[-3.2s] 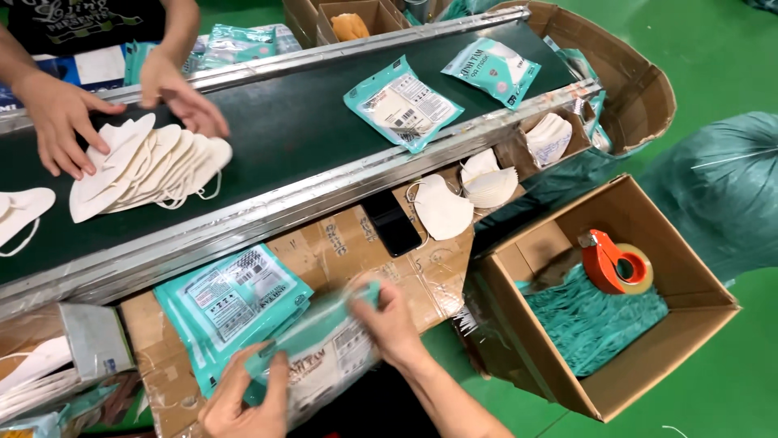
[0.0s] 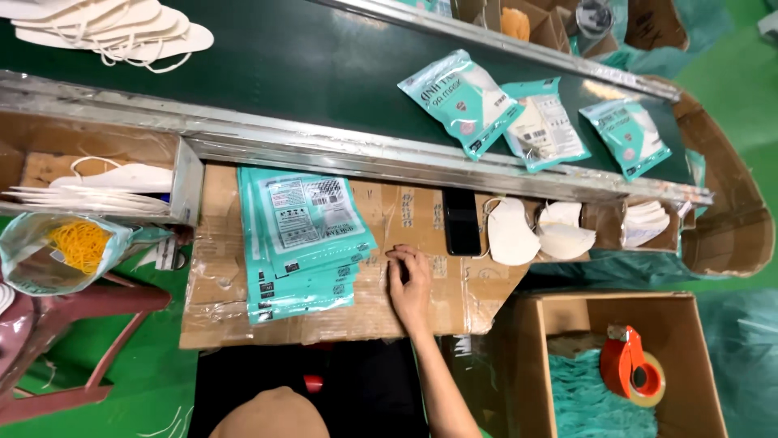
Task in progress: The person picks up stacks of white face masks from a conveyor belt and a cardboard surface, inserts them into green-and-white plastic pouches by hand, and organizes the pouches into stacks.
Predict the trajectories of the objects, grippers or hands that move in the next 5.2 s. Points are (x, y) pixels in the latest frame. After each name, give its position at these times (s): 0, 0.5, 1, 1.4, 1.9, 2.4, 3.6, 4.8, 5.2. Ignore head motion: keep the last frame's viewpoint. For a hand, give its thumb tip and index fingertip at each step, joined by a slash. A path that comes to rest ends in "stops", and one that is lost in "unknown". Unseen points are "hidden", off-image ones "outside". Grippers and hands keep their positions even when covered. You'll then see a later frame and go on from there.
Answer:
stack of white face masks: (115, 27) (115, 27) (115, 27) (330, 47) (442, 224) (434, 267) (354, 260) (363, 248) (385, 240)
green-and-white mask pouch: (310, 217) (310, 217) (310, 217) (310, 217) (310, 217) (310, 217) (297, 208) (307, 197) (388, 241)
left hand: (356, 433)/(322, 429) (328, 416)/(304, 408) outside/(308, 402) (363, 110)/(356, 15) (438, 245)/(460, 235) (425, 294)/(411, 222) (323, 246)/(331, 235) (341, 260)/(337, 249) (402, 373)/(397, 359)
right hand: (393, 262)/(393, 256) (395, 265)/(395, 258) (398, 265)/(397, 259) (396, 266)/(395, 262) (455, 274)/(499, 238) (419, 291)/(463, 239) (388, 244)/(383, 230) (394, 277)/(386, 255) (415, 276)/(423, 254)

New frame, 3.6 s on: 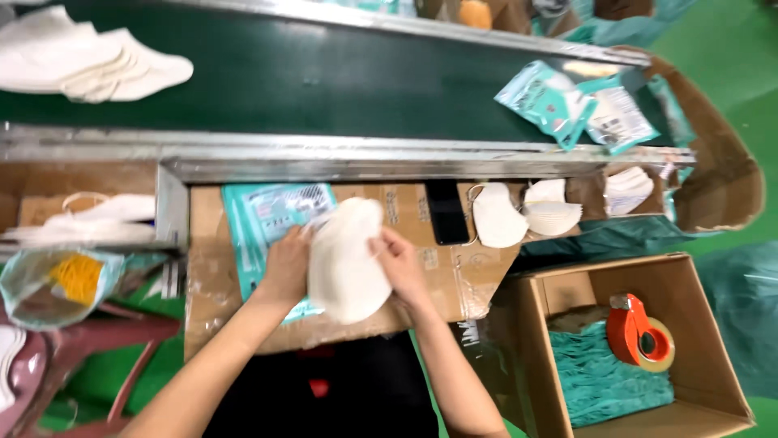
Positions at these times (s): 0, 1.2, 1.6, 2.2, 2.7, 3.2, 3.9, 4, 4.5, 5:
stack of white face masks: (349, 262) (350, 247) (364, 235) hidden hidden hidden hidden hidden hidden hidden
green-and-white mask pouch: (282, 221) (283, 207) (367, 229) (379, 320) (392, 321) (494, 114) stops
stack of white face masks: (97, 61) (97, 61) (97, 61) (97, 61) (97, 61) (293, 77) (449, 248) (432, 243) (449, 267) (441, 265)
left hand: (315, 252)/(321, 241) (328, 261)/(324, 252) (404, 355)/(398, 344) (330, 305)/(328, 297) (371, 313)/(366, 306) (332, 115)/(307, 41) (429, 280)/(401, 195) (423, 284)/(397, 211) (428, 276)/(428, 239) (435, 297)/(416, 226)
right hand: (377, 240)/(371, 228) (382, 268)/(372, 249) (398, 263)/(403, 241) (442, 262)/(437, 255) (431, 282)/(429, 288) (443, 172)/(459, 144) (447, 255)/(460, 219) (429, 275)/(461, 213) (448, 272)/(492, 223) (431, 287)/(476, 227)

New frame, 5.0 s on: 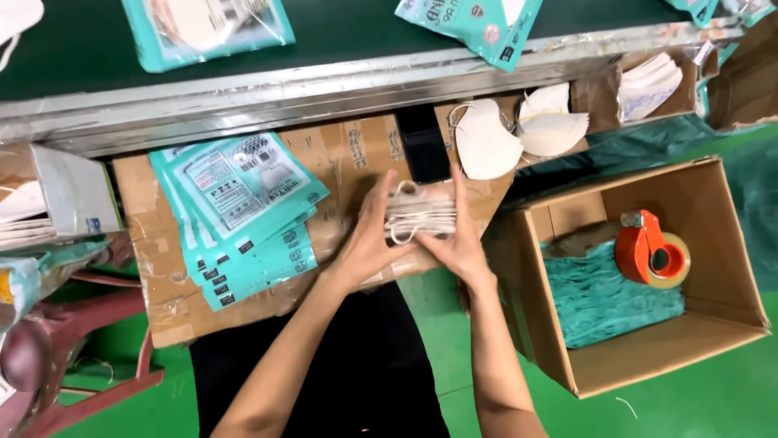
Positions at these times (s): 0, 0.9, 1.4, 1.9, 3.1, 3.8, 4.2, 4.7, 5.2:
stack of white face masks: (421, 213) (413, 197) (333, 220) (346, 228) (341, 242) hidden hidden hidden hidden
green-and-white mask pouch: (247, 185) (254, 175) (243, 183) (289, 166) (322, 248) (357, 271) (431, 67) (466, 20) (466, 20)
left hand: (415, 248)/(388, 170) (283, 217)/(284, 205) (277, 214)/(279, 210) (279, 247)/(239, 225) (277, 248)/(268, 231) (331, 259)/(328, 253) (355, 237)/(323, 186) (421, 308)/(423, 262) (410, 291)/(413, 249)
right hand: (410, 238)/(460, 167) (446, 186)/(439, 169) (344, 197)/(342, 182) (367, 197)/(367, 188) (401, 209)/(416, 183) (370, 245)/(378, 244) (503, 71)/(482, 53) (435, 210)/(437, 194) (408, 195)/(405, 189)

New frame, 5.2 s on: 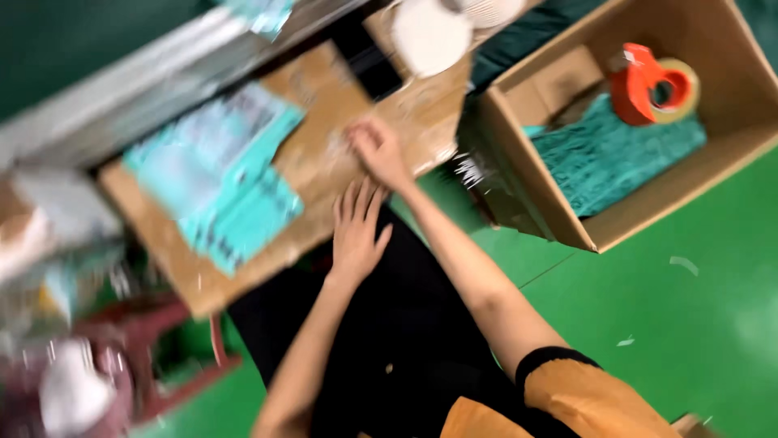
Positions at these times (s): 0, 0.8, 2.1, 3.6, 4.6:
left hand: (390, 227)/(375, 186) (392, 257)/(389, 223) (394, 264)/(391, 233) unknown
right hand: (355, 134)/(350, 129) (335, 121)/(330, 118) (344, 120)/(337, 115) (359, 137)/(359, 124) (363, 201)/(368, 123)

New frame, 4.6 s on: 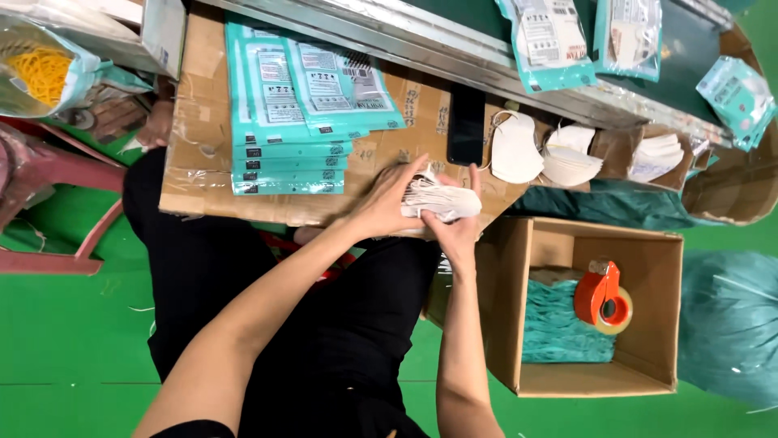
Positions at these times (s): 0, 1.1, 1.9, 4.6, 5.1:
stack of white face masks: (440, 201) (454, 160) (426, 215) hidden hidden
green-and-white mask pouch: (344, 85) (338, 92) (409, 133) hidden hidden
left hand: (422, 226)/(421, 149) (371, 136)/(375, 135) (409, 181)/(408, 177) unknown
right hand: (425, 213)/(478, 167) (473, 165)/(458, 151) (441, 186)/(451, 169) unknown

